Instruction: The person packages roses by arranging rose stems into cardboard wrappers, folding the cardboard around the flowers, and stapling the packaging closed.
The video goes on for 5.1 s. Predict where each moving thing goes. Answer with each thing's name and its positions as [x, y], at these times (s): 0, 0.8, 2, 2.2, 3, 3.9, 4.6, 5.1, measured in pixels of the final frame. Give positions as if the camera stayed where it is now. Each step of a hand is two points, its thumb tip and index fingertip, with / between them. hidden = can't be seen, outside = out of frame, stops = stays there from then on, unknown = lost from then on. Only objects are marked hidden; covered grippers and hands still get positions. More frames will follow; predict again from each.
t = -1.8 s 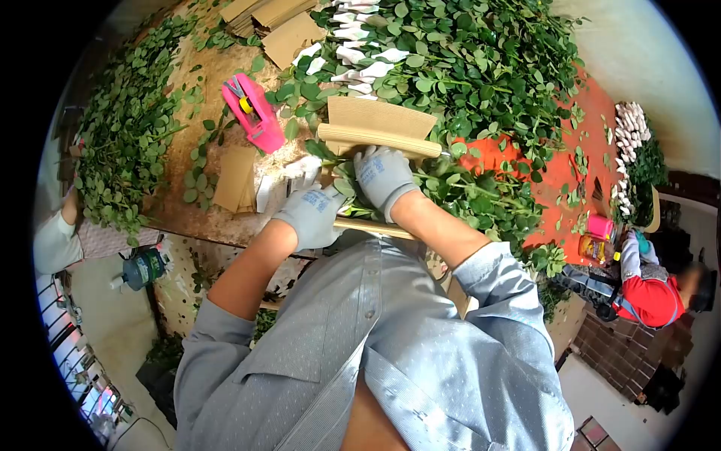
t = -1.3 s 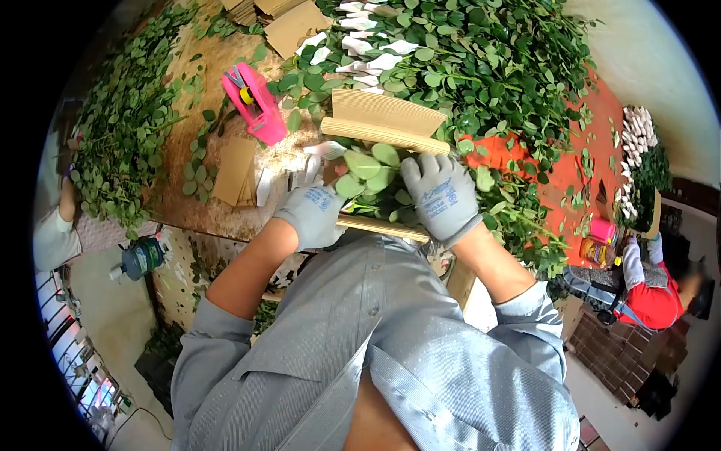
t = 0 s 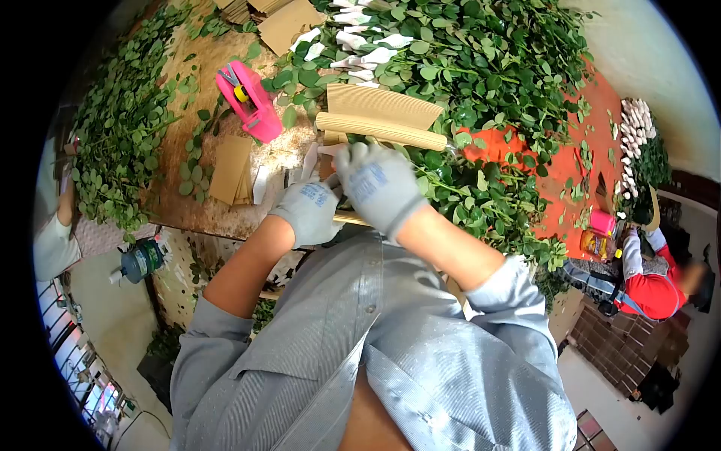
leafy rose with white bud sleeve: hidden hidden hidden hidden [453, 53] hidden [448, 22] hidden
pink rose with leafy stem: hidden hidden hidden hidden hidden hidden [466, 39] outside
white bud sleeve: [330, 150] [340, 152] [262, 152] stops
left hand: [334, 226]/[337, 188] [329, 158]/[326, 149] [337, 191]/[352, 171] [334, 193]/[346, 178] [333, 193]/[348, 171] [336, 200]/[345, 174] [342, 203]/[349, 175] [336, 194]/[348, 171]
right hand: [350, 173]/[352, 159] [364, 157]/[358, 143] [363, 162]/[358, 151] [361, 166]/[359, 152] [427, 45]/[429, 40] unknown

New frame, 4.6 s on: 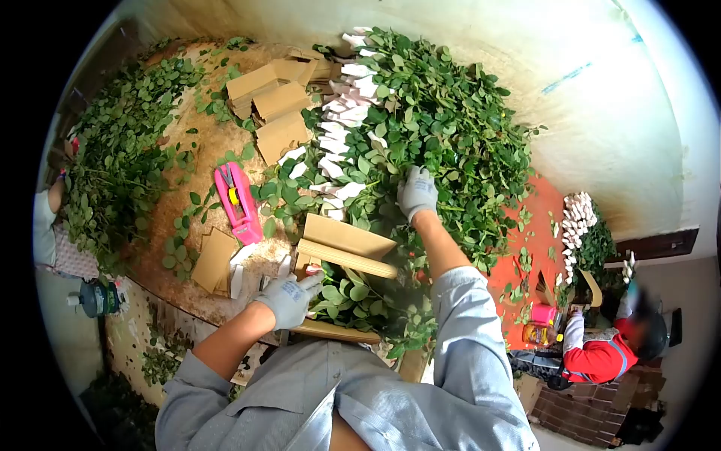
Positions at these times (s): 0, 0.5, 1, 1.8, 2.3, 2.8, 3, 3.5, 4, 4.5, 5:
pink rose with leafy stem: [422, 177] [457, 142] [531, 179] [447, 253] [374, 289] [363, 283] stops
white bud sleeve: hidden [461, 71] [614, 160] [387, 232] [314, 268] [313, 261] [314, 262] [315, 260] [279, 263] hidden hidden
left hand: [310, 313]/[317, 290] [306, 306]/[317, 287] [304, 303]/[322, 285] [307, 302]/[320, 285] [306, 303]/[313, 289] [305, 305]/[314, 291] [306, 301]/[318, 286] [302, 268]/[307, 259] [260, 272]/[261, 262] [304, 304]/[317, 286] [305, 303]/[318, 284]
right hand: [401, 184]/[412, 173] [450, 153]/[454, 141] [538, 175]/[534, 170] [460, 270]/[447, 251] [371, 295]/[373, 284] [331, 275]/[331, 258] [333, 273]/[334, 262] [333, 274]/[331, 259] [334, 273]/[331, 258] [335, 276]/[328, 258] [335, 279]/[331, 260]

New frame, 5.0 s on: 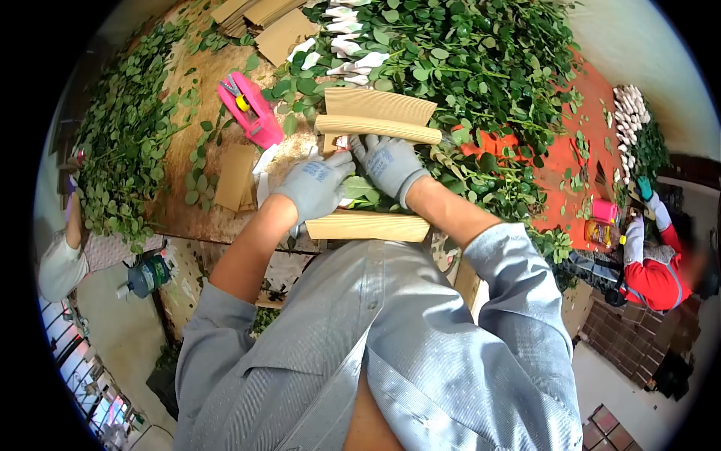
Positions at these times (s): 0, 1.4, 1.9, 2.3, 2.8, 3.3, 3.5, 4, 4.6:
long corrugated cardboard sheet: [379, 106] [375, 99] [393, 165] [361, 201] [365, 201] [361, 202] stops
bunch of white bud sleeves: [265, 171] [265, 171] [265, 171] [265, 171] [274, 172] [301, 170] [302, 189] [294, 184] [271, 174]
left hand: [336, 190]/[349, 167] [301, 181]/[305, 171] [326, 163]/[331, 134] [289, 211]/[310, 194] [311, 185]/[308, 152] [304, 179]/[304, 166] [312, 200]/[305, 183] [318, 197]/[320, 185] [274, 193]/[272, 185]
right hand: [369, 157]/[360, 136] [422, 111]/[418, 107] [593, 201]/[498, 154] [339, 200]/[350, 184] [340, 200]/[355, 174] stops

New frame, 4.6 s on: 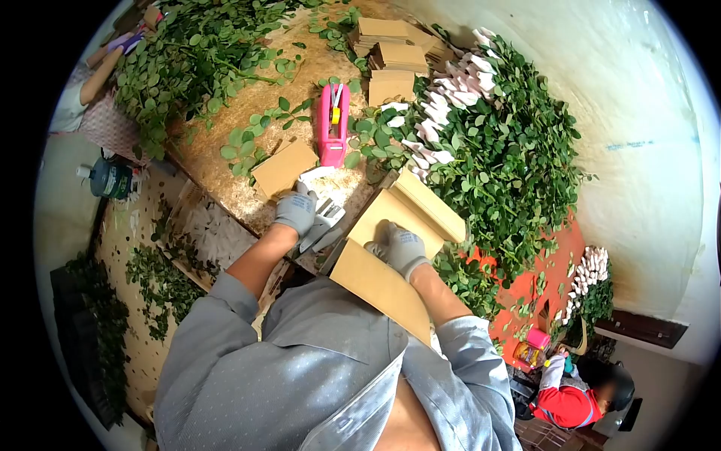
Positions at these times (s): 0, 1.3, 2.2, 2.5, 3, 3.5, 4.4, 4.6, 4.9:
long corrugated cardboard sheet: [383, 255] [382, 257] [385, 247] [386, 245] [400, 241] [389, 240] [390, 257] [391, 264] [398, 246]
bunch of white bud sleeves: [306, 186] [315, 233] [209, 232] hidden hidden hidden hidden hidden hidden
left hand: [307, 204]/[307, 197] [337, 260]/[332, 230] [220, 255]/[222, 247] [254, 251]/[247, 243] [264, 340]/[261, 334] [260, 381]/[259, 377] [369, 268]/[375, 251] [371, 268]/[376, 255] [365, 264]/[367, 259]
right hand: [369, 246]/[385, 233] [369, 246]/[386, 228] [370, 244]/[383, 234] [371, 244]/[385, 235] [385, 232]/[386, 231] [375, 239]/[380, 229] [376, 253]/[386, 241] [377, 253]/[385, 241] [378, 246]/[382, 239]

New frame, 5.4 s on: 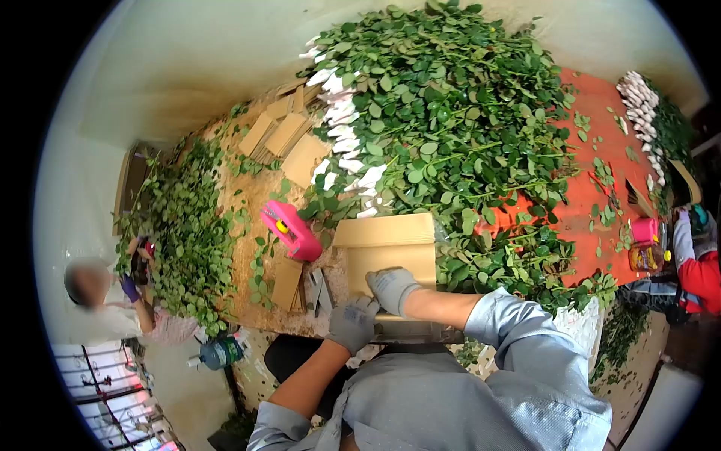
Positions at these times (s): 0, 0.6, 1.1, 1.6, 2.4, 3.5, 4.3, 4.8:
long corrugated cardboard sheet: [391, 282] [388, 278] [392, 281] [388, 290] [394, 293] stops
small cardboard piece: [286, 283] [286, 283] [286, 283] [291, 276] [347, 287] [376, 283] stops
left hand: [370, 317]/[373, 312] [370, 317]/[370, 313] [375, 323]/[375, 319] [297, 288]/[273, 269] [342, 289]/[343, 277] [359, 289]/[351, 290] [359, 295]/[356, 292] [349, 294]/[348, 288]
right hand: [376, 293]/[377, 284] [374, 292]/[375, 282] [378, 300]/[378, 290] [370, 307]/[376, 288] [377, 304]/[378, 282] [379, 284]/[393, 271] stops

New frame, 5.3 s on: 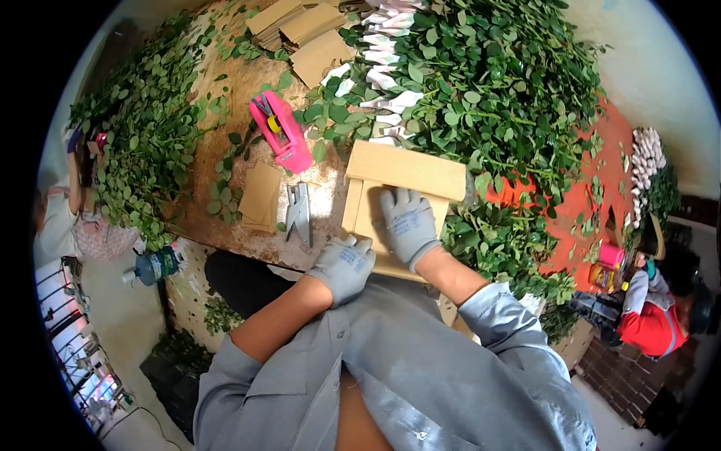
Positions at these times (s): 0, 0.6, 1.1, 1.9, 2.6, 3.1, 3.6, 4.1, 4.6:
pink rose with leafy stem: hidden hidden [452, 113] [474, 227] [424, 241] [415, 252] [414, 255] [412, 255] [421, 253]
white bud sleeve: hidden [415, 93] [402, 105] [378, 207] [368, 227] [359, 241] [319, 224] [336, 217] hidden
left hand: [360, 270]/[363, 258] [358, 272]/[364, 262] [362, 274]/[368, 257] [360, 268]/[363, 262] [357, 269]/[367, 257] [349, 241]/[347, 231] [305, 231]/[300, 224] [356, 266]/[377, 251] [358, 267]/[378, 253]
right hand: [380, 217]/[386, 194] [376, 187]/[380, 170] [428, 99]/[425, 94] [429, 209]/[428, 202] [396, 237]/[391, 222] [377, 246]/[374, 232] [382, 241]/[371, 228] [385, 243]/[376, 234] [458, 164]/[460, 160]

